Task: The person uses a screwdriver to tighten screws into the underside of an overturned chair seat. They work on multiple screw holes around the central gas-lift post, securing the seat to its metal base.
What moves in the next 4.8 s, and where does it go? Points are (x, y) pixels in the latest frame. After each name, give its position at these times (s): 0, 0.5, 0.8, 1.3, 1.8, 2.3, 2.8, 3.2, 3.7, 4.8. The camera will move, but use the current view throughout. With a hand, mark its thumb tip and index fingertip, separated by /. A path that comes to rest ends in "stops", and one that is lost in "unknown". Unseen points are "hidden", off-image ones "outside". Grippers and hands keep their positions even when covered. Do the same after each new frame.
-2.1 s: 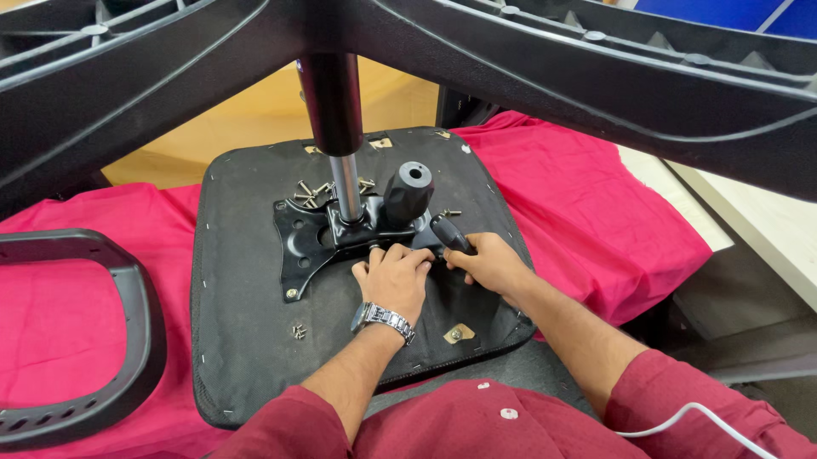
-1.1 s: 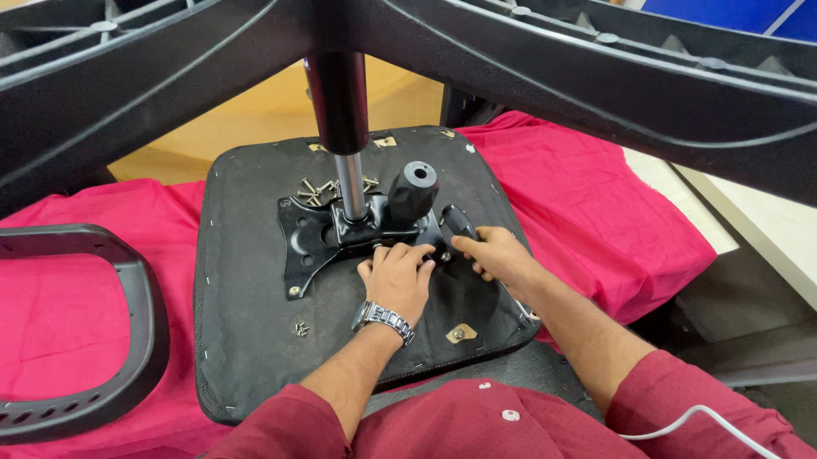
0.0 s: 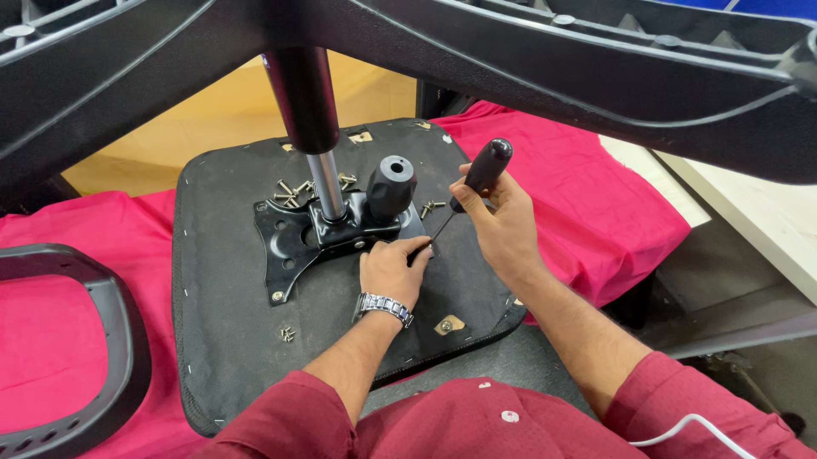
black-handled screwdriver: (472, 186) (467, 187) (450, 192) (446, 202) (443, 199) (437, 207) (437, 201) (436, 199) (423, 196) (437, 194)
right hand: (457, 189)/(462, 171) (448, 196)/(456, 175) (433, 210)/(437, 182) (427, 223)/(427, 207) (424, 222)/(425, 211) (416, 230)/(419, 221) (413, 220)/(424, 200) (414, 221)/(421, 206) (415, 224)/(410, 206) (419, 220)/(417, 205)

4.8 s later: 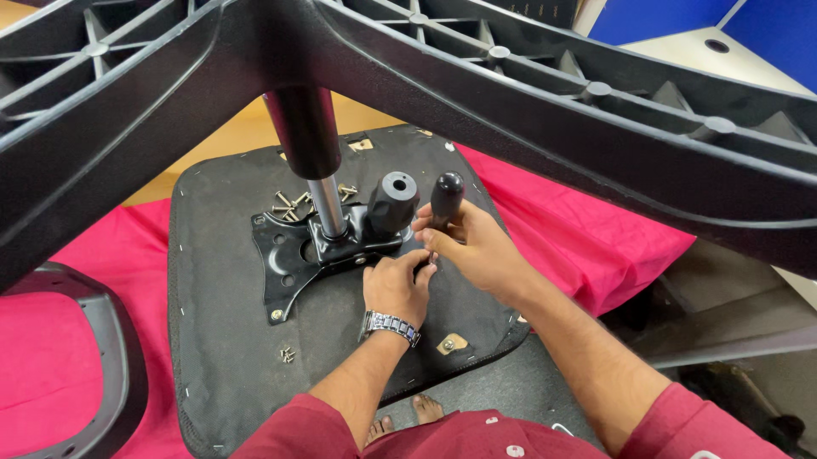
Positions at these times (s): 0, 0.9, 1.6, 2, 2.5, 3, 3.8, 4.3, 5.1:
black-handled screwdriver: (444, 208) (437, 213) (437, 217) (431, 217) (434, 216) (440, 220) (439, 221) (440, 228) (451, 212)
right hand: (425, 235)/(423, 219) (418, 242)/(417, 226) (420, 240)/(422, 228) (417, 246)/(416, 226) (417, 243)/(414, 232) (419, 245)/(425, 228) (417, 248)/(425, 234) (414, 251)/(410, 242) (422, 242)/(427, 222)

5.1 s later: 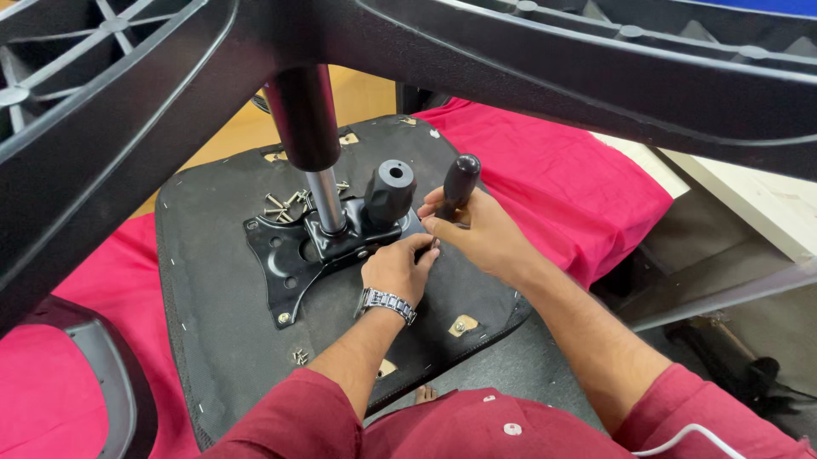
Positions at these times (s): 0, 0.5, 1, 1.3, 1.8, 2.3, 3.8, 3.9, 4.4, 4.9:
black-handled screwdriver: (454, 193) (441, 196) (434, 201) (435, 199) (434, 199) (419, 197) (430, 198) (433, 201) (444, 199) (432, 199)
right hand: (429, 225)/(432, 205) (426, 229)/(424, 214) (419, 229)/(424, 212) (420, 228)/(421, 214) (416, 227)/(421, 210) (417, 231)/(410, 212) (418, 229)/(415, 207) (418, 229)/(417, 217) (423, 227)/(431, 212) (417, 230)/(417, 211)

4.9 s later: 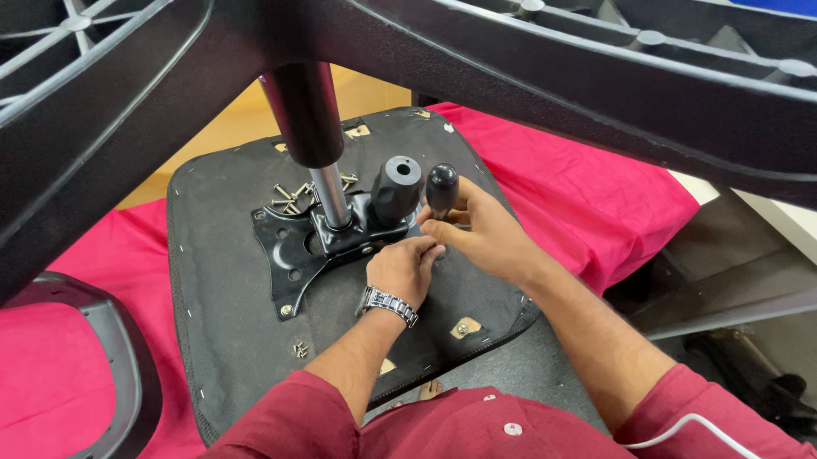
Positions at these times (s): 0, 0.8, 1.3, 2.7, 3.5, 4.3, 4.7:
black-handled screwdriver: (440, 196) (445, 198) (443, 195) (471, 193) (455, 188) (451, 186) (461, 181)
right hand: (424, 228)/(425, 208) (425, 227)/(422, 217) (428, 227)/(433, 207) (442, 223)/(450, 209) (437, 218)/(437, 206) (435, 217)/(429, 186) (438, 216)/(451, 196)

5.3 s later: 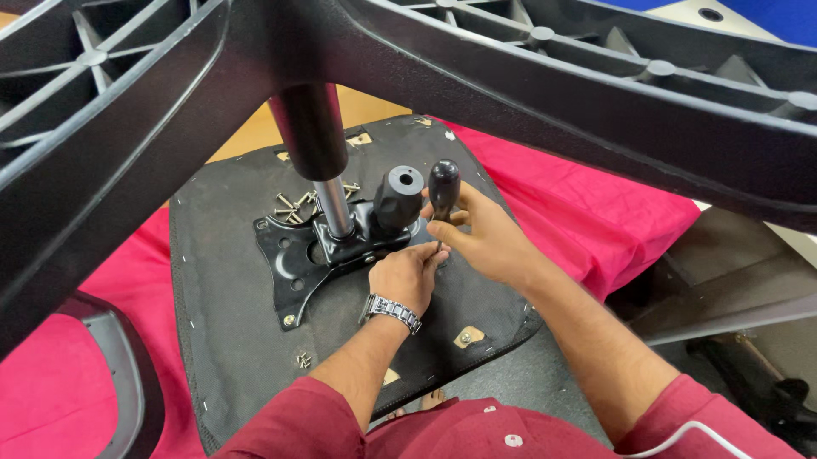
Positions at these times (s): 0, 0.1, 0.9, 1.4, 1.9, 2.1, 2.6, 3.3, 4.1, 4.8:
black-handled screwdriver: (443, 198) (440, 196) (439, 190) (442, 197) (446, 198) (439, 202) (432, 199) (428, 206) (429, 209) (434, 202)
right hand: (426, 226)/(424, 197) (429, 228)/(425, 211) (418, 218)/(442, 204) (428, 230)/(429, 219) (433, 230)/(424, 216) (428, 234)/(430, 221) (425, 229)/(421, 218) (427, 239)/(419, 229) (428, 242)/(422, 229) (424, 231)/(428, 217)

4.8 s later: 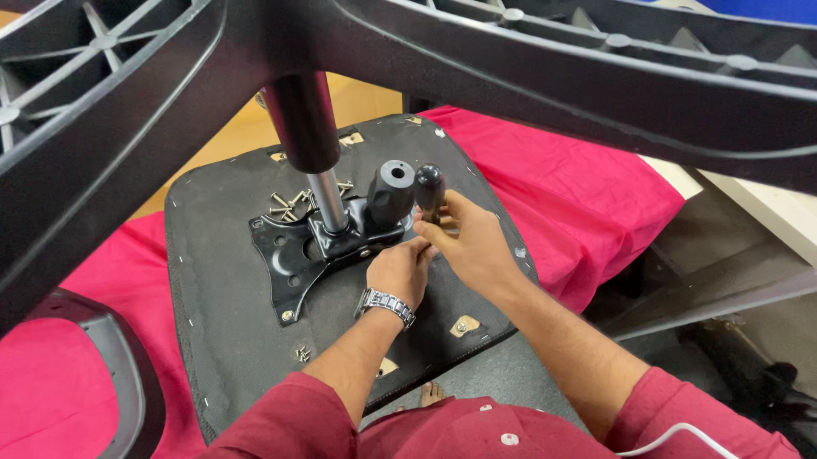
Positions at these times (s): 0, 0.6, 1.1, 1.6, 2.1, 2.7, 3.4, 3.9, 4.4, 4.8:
black-handled screwdriver: (429, 196) (457, 248) (499, 252) (472, 299) (469, 298) (459, 289) (500, 256) (532, 251) (531, 259) (497, 275)
left hand: (435, 249)/(430, 249) (400, 261)/(404, 250) (384, 334)/(388, 325) (420, 356)/(424, 342) (442, 370)/(448, 361) (453, 360)/(460, 351) (459, 326)/(458, 308) (464, 316)/(461, 305) (462, 311)/(463, 300) (466, 310)/(467, 303)
right hand: (420, 225)/(424, 211) (461, 269)/(472, 269) (492, 271)/(496, 267) (465, 322)/(470, 301) (459, 320)/(468, 298) (456, 314)/(467, 297) (486, 250)/(479, 266) (505, 257)/(499, 259) (499, 273)/(496, 260) (474, 309)/(472, 294)

